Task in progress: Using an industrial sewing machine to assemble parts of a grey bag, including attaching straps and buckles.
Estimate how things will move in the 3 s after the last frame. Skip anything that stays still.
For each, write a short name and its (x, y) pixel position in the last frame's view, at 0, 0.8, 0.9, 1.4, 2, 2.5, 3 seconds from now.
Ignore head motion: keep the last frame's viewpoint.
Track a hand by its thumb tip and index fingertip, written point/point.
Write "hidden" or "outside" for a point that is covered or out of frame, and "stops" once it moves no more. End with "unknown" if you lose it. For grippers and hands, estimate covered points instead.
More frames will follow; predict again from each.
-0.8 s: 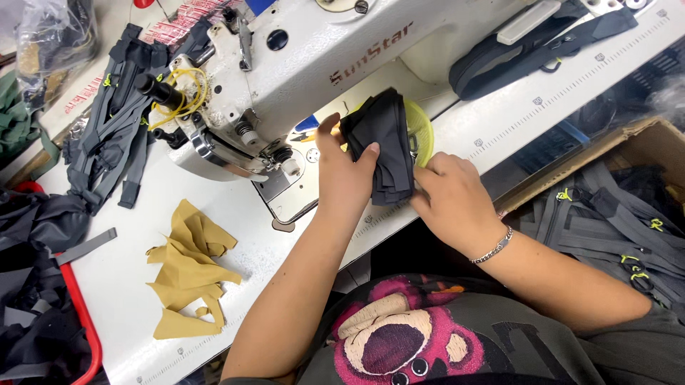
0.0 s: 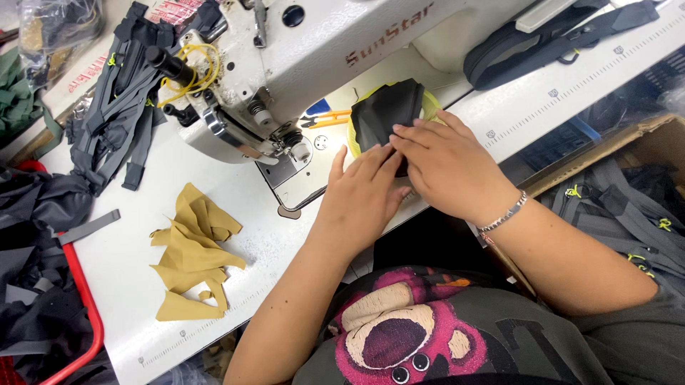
bunch of mustard yellow scraps: (196, 252) (169, 258) (166, 261) (152, 256) (166, 246) (159, 254) (180, 239)
left hand: (408, 189)/(399, 154) (216, 260)/(139, 276) (215, 260)/(138, 274) (135, 253)/(135, 226) (206, 232)/(174, 208) (203, 233)/(159, 219) (236, 232)/(186, 222)
right hand: (409, 159)/(396, 143) (314, 232)/(303, 225) (258, 280)/(240, 255) (206, 260)/(191, 220) (209, 232)/(198, 225) (161, 221)/(175, 204) (188, 186)/(202, 210)

